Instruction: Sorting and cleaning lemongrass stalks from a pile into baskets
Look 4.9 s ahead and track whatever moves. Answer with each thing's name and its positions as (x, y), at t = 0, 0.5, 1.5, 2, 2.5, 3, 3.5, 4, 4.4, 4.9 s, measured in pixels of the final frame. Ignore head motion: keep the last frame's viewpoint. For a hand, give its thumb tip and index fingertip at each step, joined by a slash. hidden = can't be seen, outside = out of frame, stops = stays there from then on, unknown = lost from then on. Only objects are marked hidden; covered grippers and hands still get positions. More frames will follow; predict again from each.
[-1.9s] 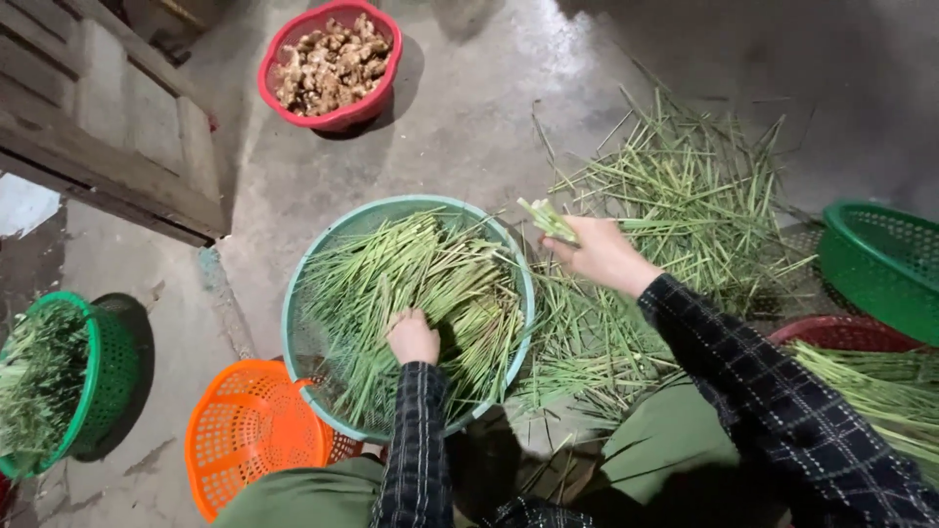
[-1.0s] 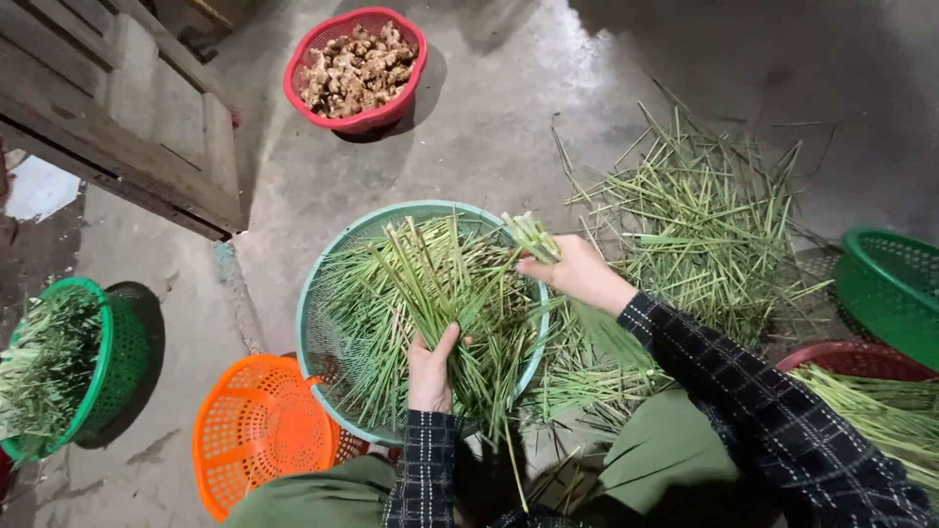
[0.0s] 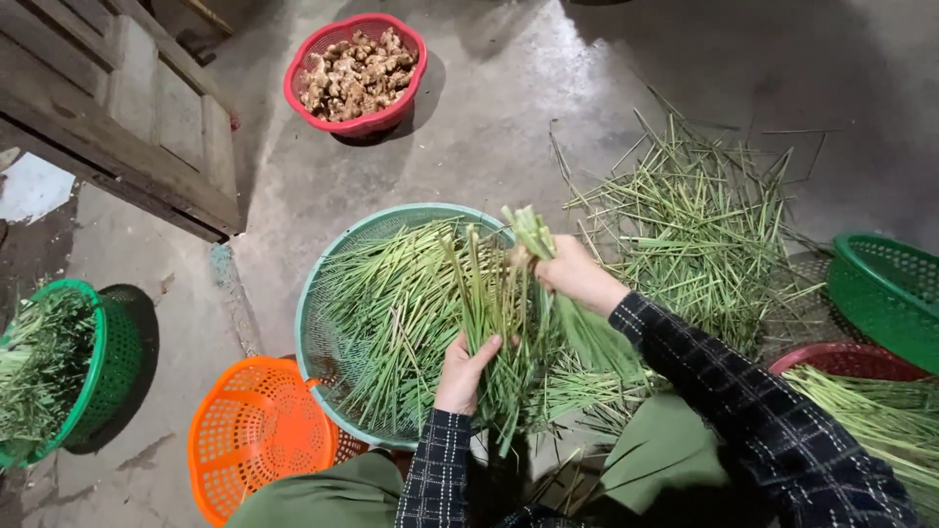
thick bundle of trimmed lemongrass: (568, 293) (583, 256) (593, 222) (579, 280) (610, 279) (636, 239) (626, 246) (617, 295) (629, 280) (583, 288)
handful of untrimmed lemongrass: (491, 323) (484, 318) (489, 315) (501, 319) (513, 318) (552, 341) (524, 311) (554, 320) (599, 369) hidden
left hand: (497, 334)/(491, 326) (496, 331)/(495, 326) (491, 330)/(499, 336) (506, 336)/(508, 339) (511, 330)/(517, 330) (555, 352)/(523, 327) (526, 329)/(523, 326) (551, 334)/(546, 322) (540, 327)/(547, 309) (556, 330)/(551, 331)
right hand: (529, 256)/(525, 254) (552, 254)/(548, 220) (558, 230)/(574, 199) (534, 247)/(541, 241) (574, 236)/(574, 230) (610, 240)/(612, 235) (601, 251)/(604, 253) (570, 266)/(575, 266) (585, 265)/(586, 264) (555, 302)/(564, 303)

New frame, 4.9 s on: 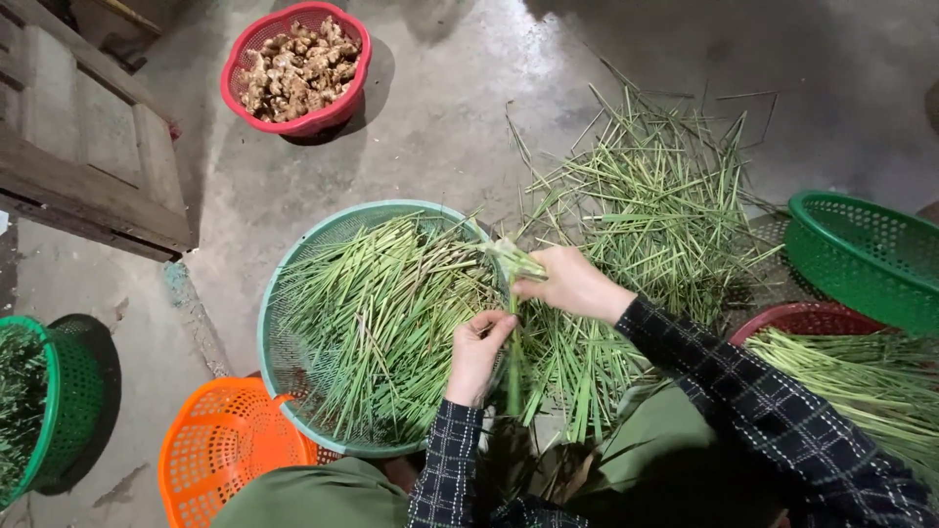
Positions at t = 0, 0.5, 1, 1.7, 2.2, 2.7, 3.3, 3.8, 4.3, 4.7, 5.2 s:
thick bundle of trimmed lemongrass: (543, 274) (538, 271) (595, 211) (573, 221) (525, 265) (503, 254) (530, 285) (612, 242) (507, 282) (568, 223) (542, 232)
handful of leafy lemongrass: hidden hidden hidden (449, 316) (441, 318) (450, 316) (466, 320) (452, 322) (469, 331) (458, 321) (457, 319)
left hand: (521, 319)/(517, 320) (505, 313)/(508, 317) (566, 376)/(552, 384) (443, 346)/(434, 336) (445, 322)/(421, 320) (450, 318)/(431, 311) (502, 329)/(473, 299) (483, 322)/(437, 312) (504, 332)/(461, 316) (477, 328)/(449, 312) (479, 330)/(467, 311)
right hand: (515, 291)/(526, 291) (523, 281)/(523, 281) (568, 225)/(572, 216) (549, 230)/(552, 222) (483, 261)/(485, 259) (471, 252)/(482, 245) (481, 254)/(490, 255) (542, 240)/(533, 218) (463, 297)/(486, 291) (533, 180)/(534, 180) (528, 240)/(523, 227)

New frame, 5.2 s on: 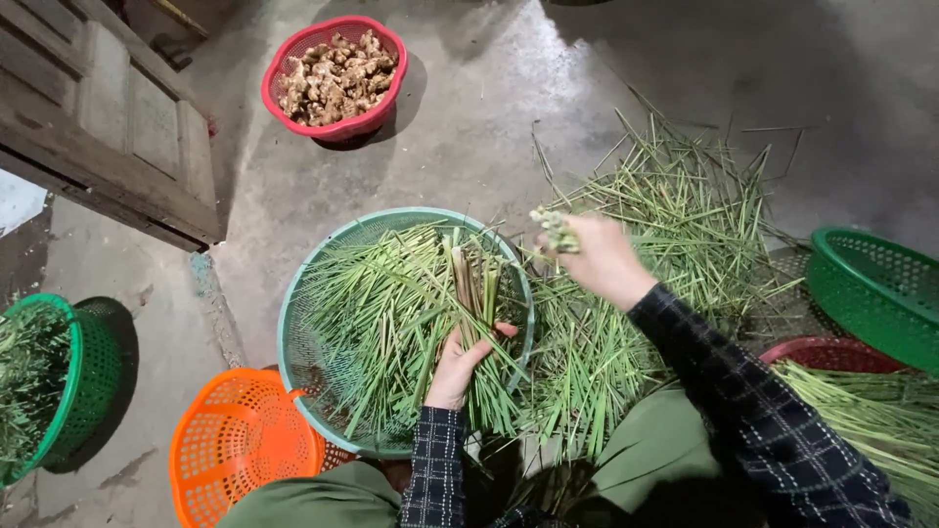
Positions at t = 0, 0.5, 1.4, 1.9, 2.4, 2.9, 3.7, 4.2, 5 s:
thick bundle of trimmed lemongrass: (566, 242) (549, 261) (525, 268) (568, 297) (570, 293) (584, 218) (665, 211) (571, 293) (619, 226)
handful of leafy lemongrass: (477, 323) (487, 323) (495, 326) (502, 323) (493, 323) (492, 321) (485, 322) (492, 335) (504, 324)
left hand: (498, 334)/(487, 315) (502, 339)/(465, 321) (529, 328)/(493, 315) (529, 339)/(503, 319) (518, 339)/(507, 324) (506, 335)/(504, 321) (493, 326)/(492, 324) (500, 333)/(497, 329) (512, 329)/(514, 316)
right hand: (552, 249)/(548, 236) (514, 262)/(520, 253) (495, 271)/(510, 255) (513, 254)/(523, 246) (518, 249)/(526, 243) (556, 212)/(564, 208) (638, 157)/(647, 148) (517, 296)/(525, 287) (587, 207)/(581, 200)

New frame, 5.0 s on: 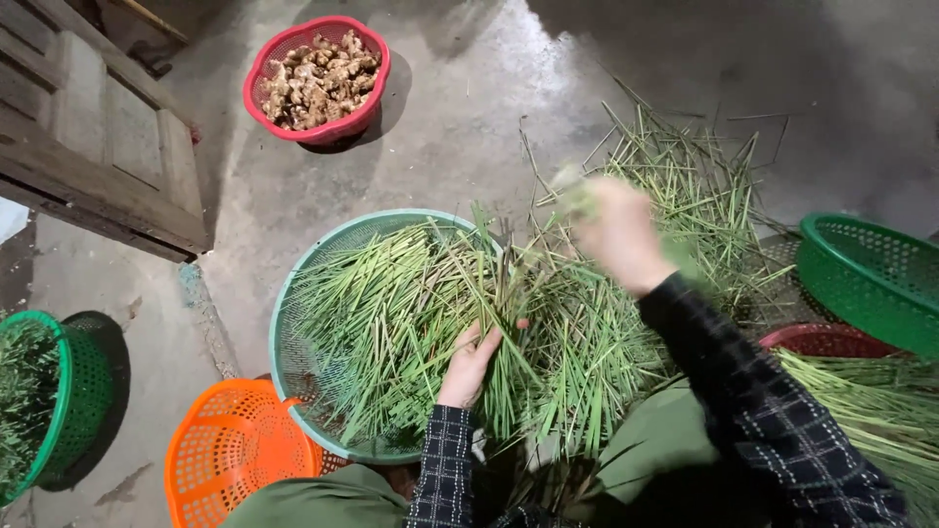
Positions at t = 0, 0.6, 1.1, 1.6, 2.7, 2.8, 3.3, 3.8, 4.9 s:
thick bundle of trimmed lemongrass: (609, 220) (565, 289) (581, 245) (577, 266) (777, 207) (778, 233) (738, 249) (709, 237) (580, 300)
handful of leafy lemongrass: (499, 323) (508, 327) (497, 332) (491, 325) (589, 334) (595, 354) stops
left hand: (507, 327)/(508, 314) (513, 331)/(508, 313) (485, 320)/(487, 313) (478, 322)/(480, 315) (590, 323)/(566, 271) (576, 338)/(559, 302) (535, 364)/(529, 367) (550, 364)/(545, 357) (554, 328)/(545, 321)
right hand: (577, 201)/(570, 195) (508, 251)/(517, 251) (551, 260)/(553, 246) (533, 262)/(538, 248) (710, 176)/(728, 158) (720, 181)/(722, 172) (653, 209)/(659, 202) (623, 238)/(623, 232) (535, 310)/(547, 300)

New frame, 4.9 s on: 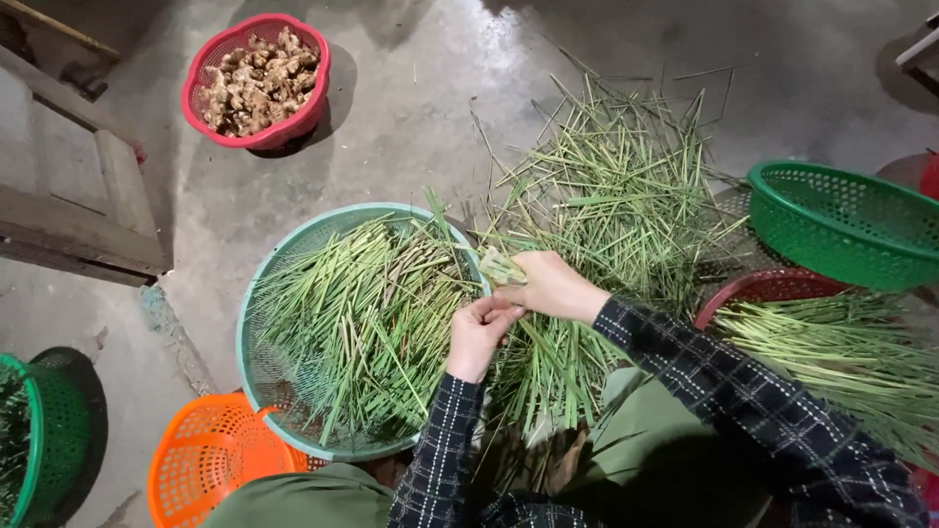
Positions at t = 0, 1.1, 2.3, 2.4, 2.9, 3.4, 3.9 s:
thick bundle of trimmed lemongrass: (521, 279) (551, 246) (783, 347) (721, 341) stops
small handful of thin lemongrass: hidden hidden hidden hidden (367, 343) (367, 308) (439, 296)
left hand: (519, 312)/(509, 306) (540, 200)/(528, 143) (351, 334)/(347, 336) (369, 340)/(361, 352) (369, 360)/(347, 351) (359, 321)/(349, 307) (439, 321)/(433, 304)
right hand: (496, 295)/(508, 284) (534, 256)/(518, 223) (766, 396)/(783, 326) (756, 371)/(770, 302) (485, 235)/(492, 231) (551, 225)/(563, 205) (454, 187)/(452, 190)

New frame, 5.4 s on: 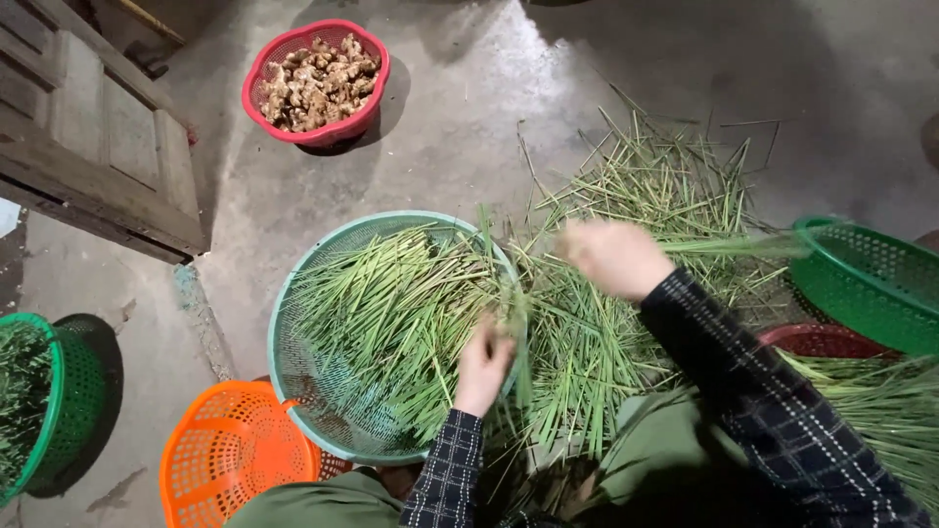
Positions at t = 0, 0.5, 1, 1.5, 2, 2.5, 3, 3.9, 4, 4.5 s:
small bundle of trimmed lemongrass: (653, 246) (564, 305) (577, 275) (542, 261) (533, 261) (523, 251) (512, 278) (540, 246) (549, 285) (546, 296)
small handful of pale lemongrass stalks: hidden hidden (415, 310) (407, 303) (466, 315) (469, 319) (475, 317) (474, 319) (477, 318) (494, 342)
left hand: (507, 335)/(477, 304) (456, 295)/(466, 294) (419, 317)/(411, 308) (413, 314)/(400, 302) (474, 331)/(469, 321) (480, 332)/(480, 316) (486, 332)/(489, 320) (484, 325)/(486, 319) (486, 327)/(484, 317) (503, 343)/(519, 326)
right hand: (569, 249)/(561, 234) (554, 309)/(542, 309) (562, 277)/(554, 264) (522, 268)/(522, 263) (494, 276)/(498, 260) (505, 253)/(502, 249) (494, 275)/(490, 280) (515, 232)/(518, 236) (500, 249)/(502, 249) (493, 284)/(493, 283)

